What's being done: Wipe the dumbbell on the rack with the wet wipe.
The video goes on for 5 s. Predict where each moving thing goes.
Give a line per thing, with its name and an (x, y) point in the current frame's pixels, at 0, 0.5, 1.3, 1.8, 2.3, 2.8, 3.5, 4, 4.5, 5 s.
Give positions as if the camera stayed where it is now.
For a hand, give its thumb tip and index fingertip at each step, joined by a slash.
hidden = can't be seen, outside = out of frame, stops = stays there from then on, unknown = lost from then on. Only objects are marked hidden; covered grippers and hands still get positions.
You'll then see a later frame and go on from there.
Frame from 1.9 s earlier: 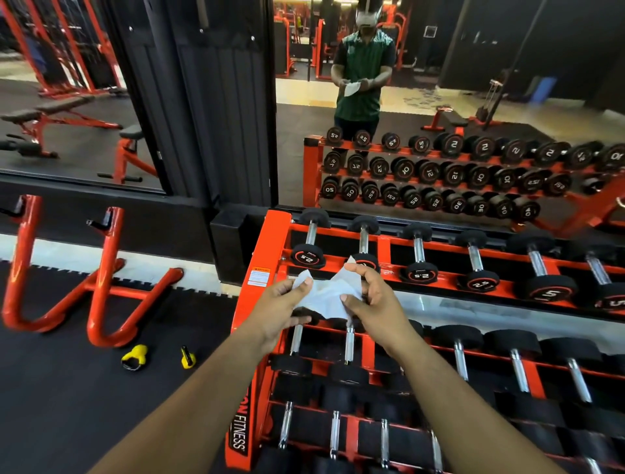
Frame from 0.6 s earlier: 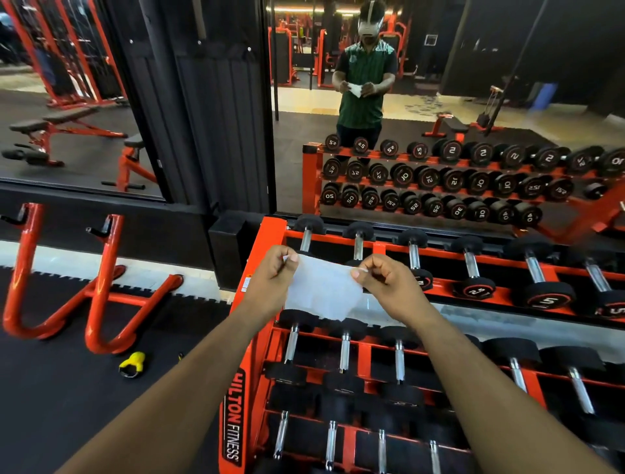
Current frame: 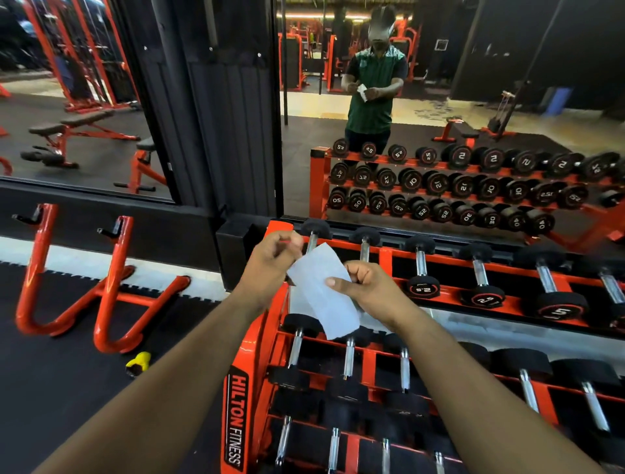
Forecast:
white wet wipe: (325, 289) (327, 286) (330, 279) (311, 282) (279, 299) (309, 266) (344, 247) (324, 248) (313, 252) (307, 242)
left hand: (301, 237)/(303, 243) (316, 278)/(319, 280) (315, 250)/(322, 260) (304, 268)/(309, 265) (278, 275)/(281, 275) (307, 264)/(312, 269) (336, 248)/(339, 236) (310, 242)/(315, 235) (309, 248)/(309, 252) (319, 259)/(296, 251)
right hand: (328, 279)/(335, 286) (341, 282)/(336, 278) (361, 266)/(348, 275) (301, 274)/(304, 257) (285, 287)/(290, 271) (315, 274)/(313, 274) (359, 243)/(351, 238) (323, 241)/(321, 241) (312, 247)/(309, 248) (317, 246)/(305, 236)

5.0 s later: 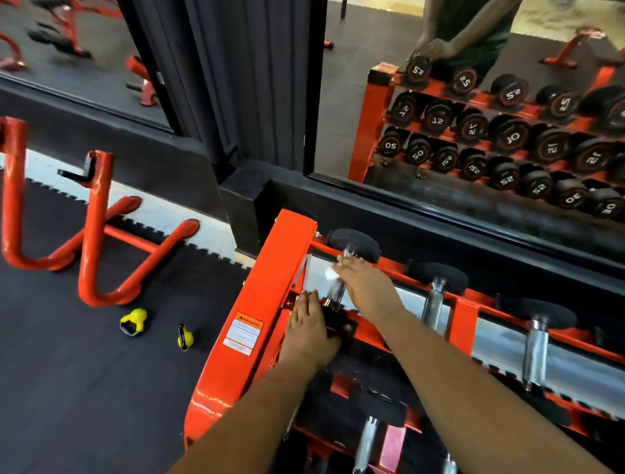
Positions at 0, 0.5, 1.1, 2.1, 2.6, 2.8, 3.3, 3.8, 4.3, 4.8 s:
white wet wipe: (333, 272) (329, 284) (341, 261) (349, 279) (351, 271) (352, 268) (352, 267) (355, 273) (336, 263) (350, 285)
right hand: (348, 282)/(332, 260) (351, 304)/(326, 282) (367, 284)/(341, 259) (350, 291)/(355, 269) (335, 276)/(334, 277) (333, 267)/(335, 263) (344, 259)/(344, 262) (344, 249)/(344, 257) (341, 249)/(334, 258) (344, 263)/(336, 272)

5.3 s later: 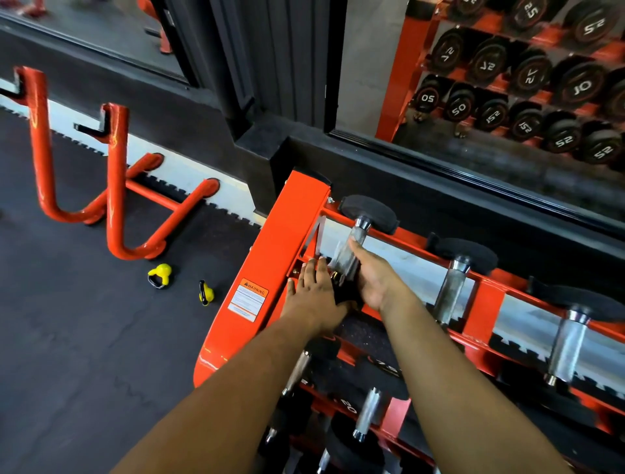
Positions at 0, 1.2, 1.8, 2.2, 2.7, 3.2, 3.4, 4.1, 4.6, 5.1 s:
white wet wipe: (353, 268) (346, 236) (342, 258) (418, 275) (449, 283) (442, 305) (454, 275) (465, 282) (476, 276) (475, 276)
left hand: (352, 299)/(318, 254) (354, 297)/(317, 252) (354, 300)/(319, 252) (409, 325)/(371, 280) (460, 346)/(411, 300) (453, 347)/(412, 299) (459, 347)/(411, 298) stops
right hand: (347, 241)/(336, 256) (361, 263)/(335, 241) (349, 290)/(329, 269) (435, 298)/(412, 282) (477, 314)/(441, 286) (456, 339)/(429, 312) (474, 309)/(449, 271) (457, 298)/(465, 271) (460, 278)/(454, 272) (455, 280)/(449, 280)

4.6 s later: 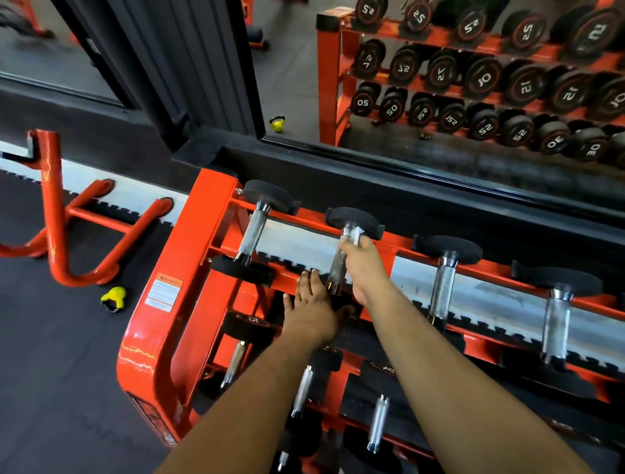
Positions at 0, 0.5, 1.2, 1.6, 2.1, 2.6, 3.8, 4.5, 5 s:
white wet wipe: (356, 237) (355, 237) (336, 247) (352, 260) (331, 258) (327, 274) (335, 270) (347, 261) (334, 243)
right hand: (342, 240)/(340, 236) (337, 242)/(336, 244) (340, 233)/(335, 240) (342, 238)/(336, 244) (331, 242)/(329, 252) (334, 269)/(330, 272) (360, 292)/(328, 278) (340, 281)/(343, 253) (344, 231)/(336, 237)

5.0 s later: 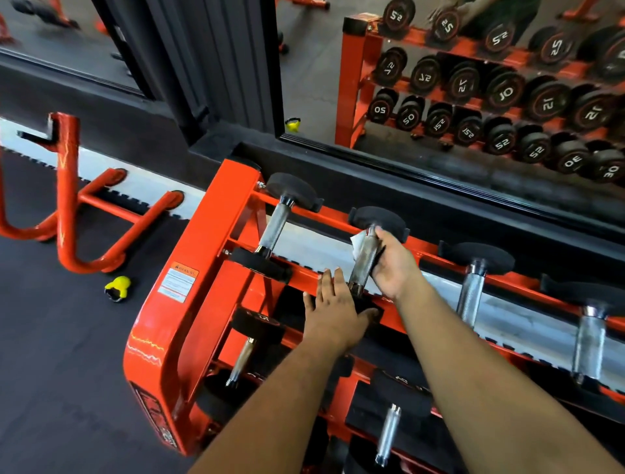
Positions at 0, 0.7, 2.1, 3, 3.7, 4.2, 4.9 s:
white wet wipe: (358, 243) (363, 246) (466, 313) (483, 279) (480, 307) (479, 300) (477, 305)
left hand: (374, 305)/(334, 265) (375, 305)/(334, 265) (494, 356)/(437, 305) stops
right hand: (370, 231)/(360, 238) (385, 268)/(363, 243) (490, 351)/(459, 319) (486, 293)/(486, 271) (468, 317)/(459, 307) (466, 312)/(459, 297) (480, 302)/(467, 293)

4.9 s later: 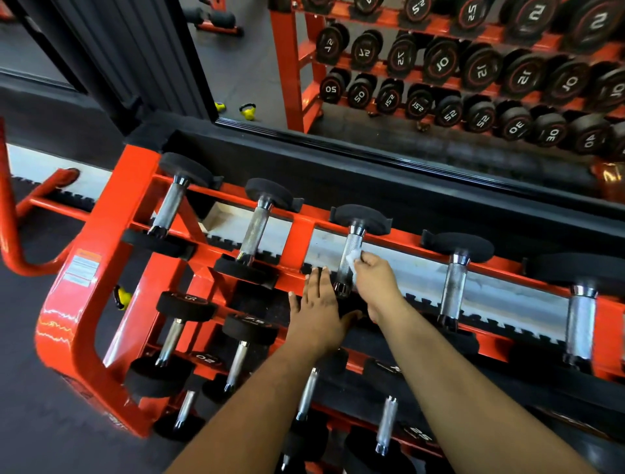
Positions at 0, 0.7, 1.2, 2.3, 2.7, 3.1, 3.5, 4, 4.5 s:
white wet wipe: (354, 262) (344, 241) (343, 243) (339, 263) (345, 256) (338, 266) (344, 268) (343, 263) (349, 277)
right hand: (356, 259)/(347, 252) (343, 224)/(343, 234) (352, 233)/(342, 238) (340, 255)/(336, 259) (361, 270)/(339, 250) (353, 288)/(331, 270) (360, 296)/(331, 273) (373, 279)/(342, 257) (370, 296)/(345, 281)

